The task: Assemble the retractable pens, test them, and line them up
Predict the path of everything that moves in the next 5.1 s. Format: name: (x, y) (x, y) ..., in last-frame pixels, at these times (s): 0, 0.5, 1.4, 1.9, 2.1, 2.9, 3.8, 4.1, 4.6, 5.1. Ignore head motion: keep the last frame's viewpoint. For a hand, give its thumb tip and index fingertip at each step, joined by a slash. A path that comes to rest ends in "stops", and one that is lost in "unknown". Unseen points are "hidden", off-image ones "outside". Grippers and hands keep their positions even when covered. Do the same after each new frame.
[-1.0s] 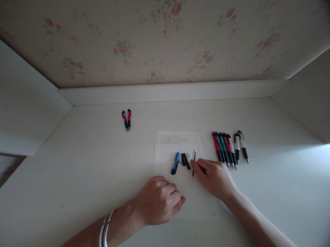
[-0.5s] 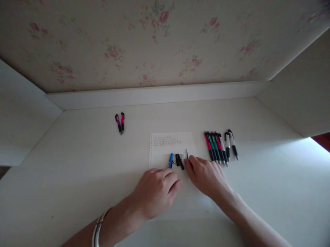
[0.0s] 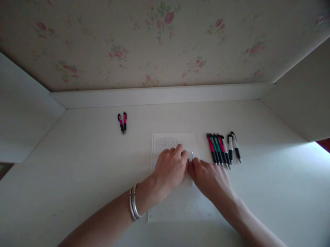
thin black ink refill: (192, 159) (205, 149) (198, 155) (195, 155) (196, 157) (199, 154) (202, 151) stops
small metal spring: hidden hidden (185, 167) (185, 167) (183, 165) (183, 159) (183, 159) hidden hidden hidden
left hand: (186, 160)/(185, 160) (186, 159)/(187, 158) (185, 168)/(186, 169) (184, 168)/(183, 167) (181, 167)/(180, 166) (175, 161)/(172, 157) (167, 159)/(171, 155) (172, 162)/(176, 158) (173, 165)/(178, 160) (173, 166)/(179, 161)
right hand: (192, 163)/(196, 170) (203, 148)/(200, 154) (198, 154)/(197, 157) (193, 156)/(190, 161) (192, 158)/(191, 161) (196, 153)/(195, 157) (198, 151)/(198, 154) (201, 151)/(201, 154) stops

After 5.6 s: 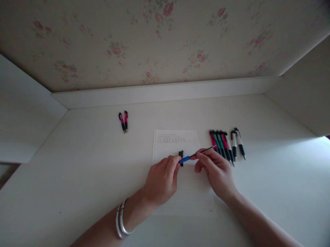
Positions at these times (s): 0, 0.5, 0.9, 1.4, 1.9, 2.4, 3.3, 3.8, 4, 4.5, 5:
thin black ink refill: (203, 152) (202, 156) (200, 155) (199, 161) (188, 169) (186, 165) (189, 166) (190, 168) (189, 168) (190, 170) (187, 167)
blue pen barrel: (182, 161) (183, 162) (184, 163) (188, 173) (185, 181) (181, 189) (182, 191) (182, 193) (182, 193) stops
small metal spring: hidden hidden hidden hidden hidden hidden (192, 156) (193, 157) (191, 162) (190, 167) (187, 167)
left hand: (178, 165)/(183, 160) (178, 166)/(184, 161) (179, 167)/(185, 162) (188, 175)/(192, 169) (188, 171)/(190, 182) (186, 169)/(187, 179) (190, 171)/(190, 180) (190, 171)/(190, 181) (190, 171)/(191, 180) (190, 174)/(193, 181) (186, 172)/(189, 180)
right hand: (198, 153)/(198, 156) (193, 158)/(192, 163) (198, 157)/(192, 152) (195, 160)/(192, 167) (195, 159)/(185, 157) (188, 157)/(182, 152) (197, 154)/(197, 152) (198, 153)/(196, 149) (194, 159)/(192, 152) (191, 159)/(187, 153) (177, 159)/(174, 151)

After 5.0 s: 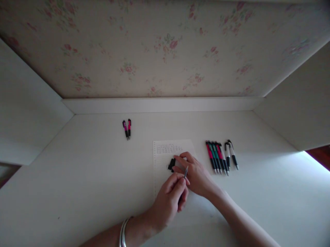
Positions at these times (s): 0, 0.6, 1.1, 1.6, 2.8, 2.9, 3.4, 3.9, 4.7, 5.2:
blue pen barrel: (180, 198) (179, 198) (179, 197) (177, 191) (177, 185) (177, 186) (178, 183) stops
black lower barrel tube: (173, 165) (172, 171) (191, 151) (192, 155) (188, 163) (188, 163) (185, 170) stops
left hand: (185, 178)/(187, 186) (187, 179)/(189, 187) (184, 177)/(188, 181) (184, 179)/(185, 178) (186, 182)/(188, 182) (186, 182)/(188, 182) (185, 180)/(186, 177) (186, 180)/(185, 178) (183, 178)/(186, 183) (183, 177)/(186, 185)
right hand: (177, 167)/(173, 158) (180, 169)/(177, 170) (196, 154)/(193, 151) (197, 153)/(193, 152) (191, 156)/(188, 157) (190, 157)/(187, 157) (186, 167)/(184, 168) (185, 168)/(184, 170) (185, 175)/(184, 171) (184, 172)/(180, 173)

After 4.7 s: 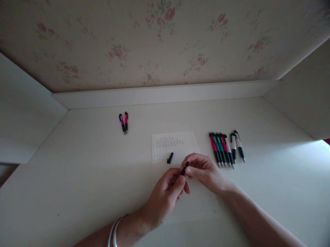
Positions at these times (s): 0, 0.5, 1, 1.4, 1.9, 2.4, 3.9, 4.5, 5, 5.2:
blue pen barrel: (178, 178) (177, 178) (177, 179) (177, 178) (177, 179) (176, 190) (179, 180) stops
left hand: (184, 174)/(187, 178) (184, 173)/(188, 181) (184, 174)/(189, 183) (186, 175)/(189, 181) (186, 176)/(191, 183) (184, 172)/(189, 184) stops
right hand: (186, 171)/(184, 167) (184, 169)/(181, 169) (186, 167)/(178, 163) (185, 168)/(181, 164) (183, 170)/(184, 167) (186, 166)/(181, 164) (187, 174)/(179, 153) (185, 173)/(179, 157) (186, 172)/(178, 170) (187, 172)/(181, 171)

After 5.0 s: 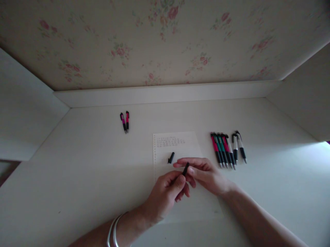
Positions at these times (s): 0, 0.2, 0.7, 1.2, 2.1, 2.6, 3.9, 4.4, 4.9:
blue pen barrel: (179, 180) (179, 181) (179, 181) (183, 182) (188, 186) (188, 185) (186, 196) stops
black rubber grip sleeve: (171, 157) (171, 157) (171, 157) (171, 157) (171, 157) (171, 157) (171, 157) (173, 162) (187, 154)
left hand: (187, 175)/(192, 187) (188, 175)/(191, 186) (188, 176)/(192, 188) (191, 181)/(194, 185) (193, 183)/(195, 184) (192, 182)/(195, 188) (192, 186)/(196, 190) (192, 185)/(194, 191) (191, 183)/(193, 186)
right hand: (187, 171)/(179, 170) (188, 172)/(182, 171) (187, 173)/(183, 173) (186, 168)/(183, 170) (190, 171)/(185, 171) (191, 171)/(185, 170) (177, 157)/(173, 150) (179, 163)/(175, 162) (195, 152)/(187, 155)

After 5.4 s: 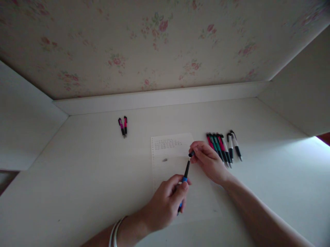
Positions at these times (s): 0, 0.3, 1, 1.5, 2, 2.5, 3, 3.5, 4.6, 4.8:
black rubber grip sleeve: (192, 154) (191, 156) (190, 156) (185, 168) (186, 172) (183, 166) (183, 165) (183, 167) stops
silver pen tip cone: (165, 160) (165, 160) (165, 160) (165, 160) (174, 156) (185, 153) (184, 153) (184, 155) (186, 157) (186, 158)
left hand: (187, 181)/(190, 187) (186, 181)/(190, 187) (188, 181)/(192, 188) (185, 182)/(189, 190) (185, 185)/(190, 191) (182, 178)/(187, 185) (181, 175)/(186, 183) (183, 176)/(186, 184) (185, 179)/(189, 187) (184, 178)/(188, 186)
right hand: (194, 147)/(191, 148) (194, 148)/(191, 149) (190, 155)/(188, 147) (188, 159)/(178, 154) (166, 160)/(163, 162) (191, 146)/(188, 145) (186, 152)/(183, 149) (186, 156)/(184, 155) (191, 156)/(183, 156) (189, 155)/(182, 156)

